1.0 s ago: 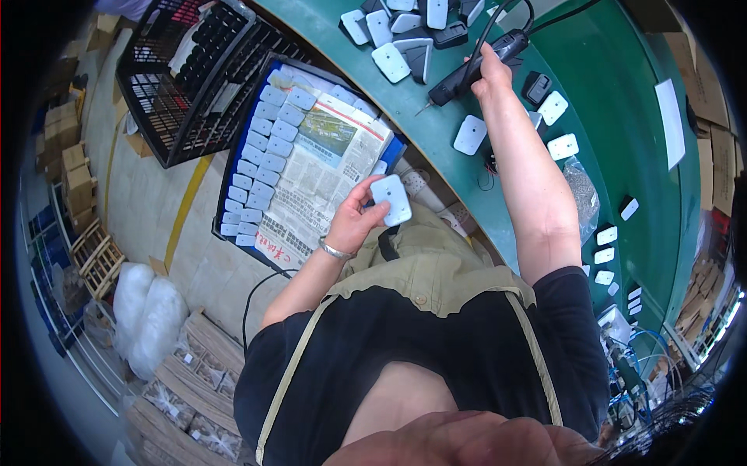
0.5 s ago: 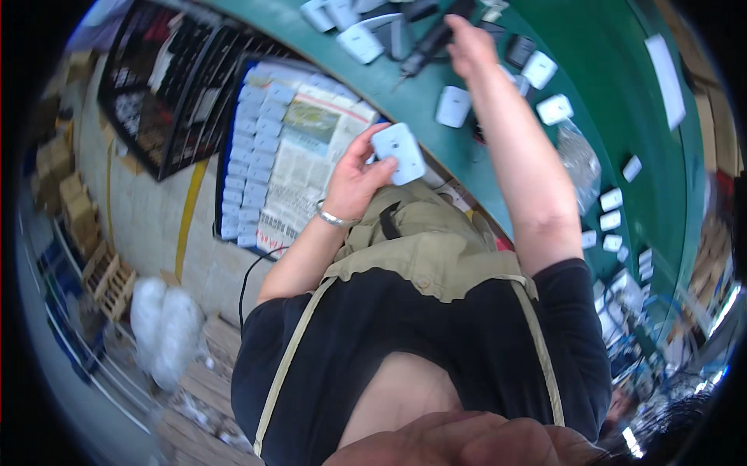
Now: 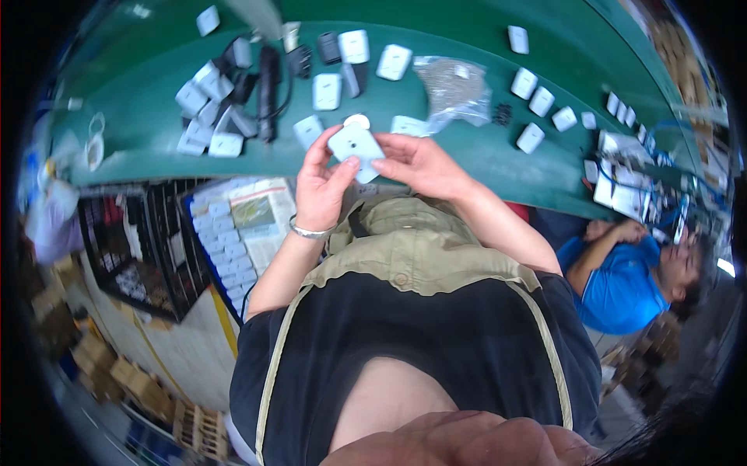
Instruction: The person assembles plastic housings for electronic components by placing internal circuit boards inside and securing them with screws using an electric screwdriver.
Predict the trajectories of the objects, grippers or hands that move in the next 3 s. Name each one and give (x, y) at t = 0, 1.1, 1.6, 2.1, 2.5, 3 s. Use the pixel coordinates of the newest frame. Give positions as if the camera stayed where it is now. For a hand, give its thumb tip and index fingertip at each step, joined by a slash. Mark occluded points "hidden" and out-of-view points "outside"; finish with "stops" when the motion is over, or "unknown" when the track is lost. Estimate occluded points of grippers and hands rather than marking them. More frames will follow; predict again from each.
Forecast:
white plastic housing: (356, 151) (545, 155) (540, 158) (533, 159) stops
left hand: (362, 161)/(348, 130) (552, 158)/(552, 134) (545, 159)/(547, 137) (537, 159)/(540, 139) stops
right hand: (383, 166)/(370, 140) (547, 171)/(551, 147) (543, 174)/(550, 147) (538, 177)/(546, 150) (534, 178)/(540, 152) (536, 177)/(537, 151)

